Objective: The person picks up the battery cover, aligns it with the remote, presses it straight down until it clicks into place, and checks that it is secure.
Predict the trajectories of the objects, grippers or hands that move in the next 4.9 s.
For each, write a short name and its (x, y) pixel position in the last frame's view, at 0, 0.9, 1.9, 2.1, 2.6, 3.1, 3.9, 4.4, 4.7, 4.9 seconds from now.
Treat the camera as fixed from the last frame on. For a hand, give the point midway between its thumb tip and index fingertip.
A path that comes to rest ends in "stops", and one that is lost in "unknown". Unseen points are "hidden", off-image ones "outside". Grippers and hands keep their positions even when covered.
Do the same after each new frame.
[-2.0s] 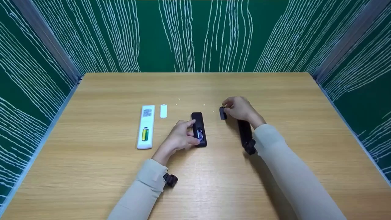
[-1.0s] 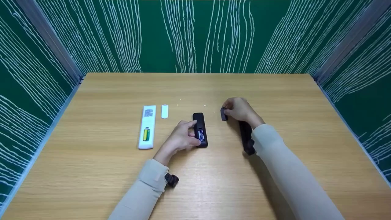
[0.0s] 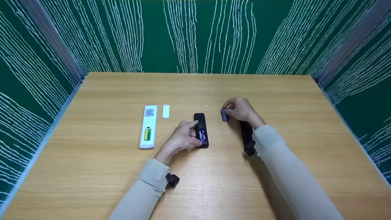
black battery cover: (224, 115) (224, 114) (221, 113) (219, 113) (214, 115) (211, 117) (206, 123) (205, 125) stops
right hand: (233, 108) (233, 108) (230, 106) (228, 107) (224, 109) (221, 111) (216, 116) (215, 118) stops

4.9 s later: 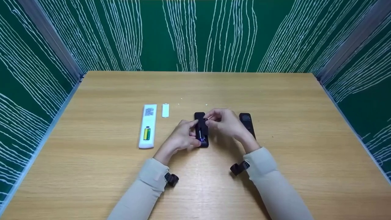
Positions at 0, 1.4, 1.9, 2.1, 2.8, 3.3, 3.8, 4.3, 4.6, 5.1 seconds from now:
black battery cover: (204, 126) (203, 133) stops
right hand: (214, 120) (211, 126) stops

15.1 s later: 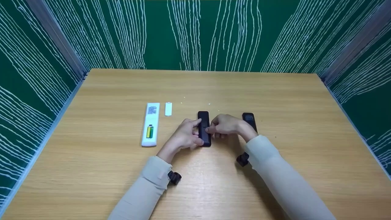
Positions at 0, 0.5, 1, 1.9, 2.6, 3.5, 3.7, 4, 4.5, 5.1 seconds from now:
left hand: (208, 130) (208, 130) (208, 130) (208, 130) (209, 129) (194, 118) (186, 117) (174, 119) (159, 122) (154, 126)
right hand: (218, 132) (218, 133) (218, 135) (218, 133) (219, 129) (221, 119) (221, 117) (220, 114) (212, 111) (204, 108)

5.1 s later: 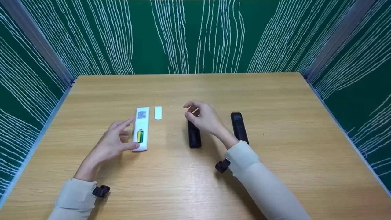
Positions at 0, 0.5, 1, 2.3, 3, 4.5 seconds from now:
right hand: (193, 110) (187, 110) (185, 111) (183, 110) (173, 105) (167, 106)

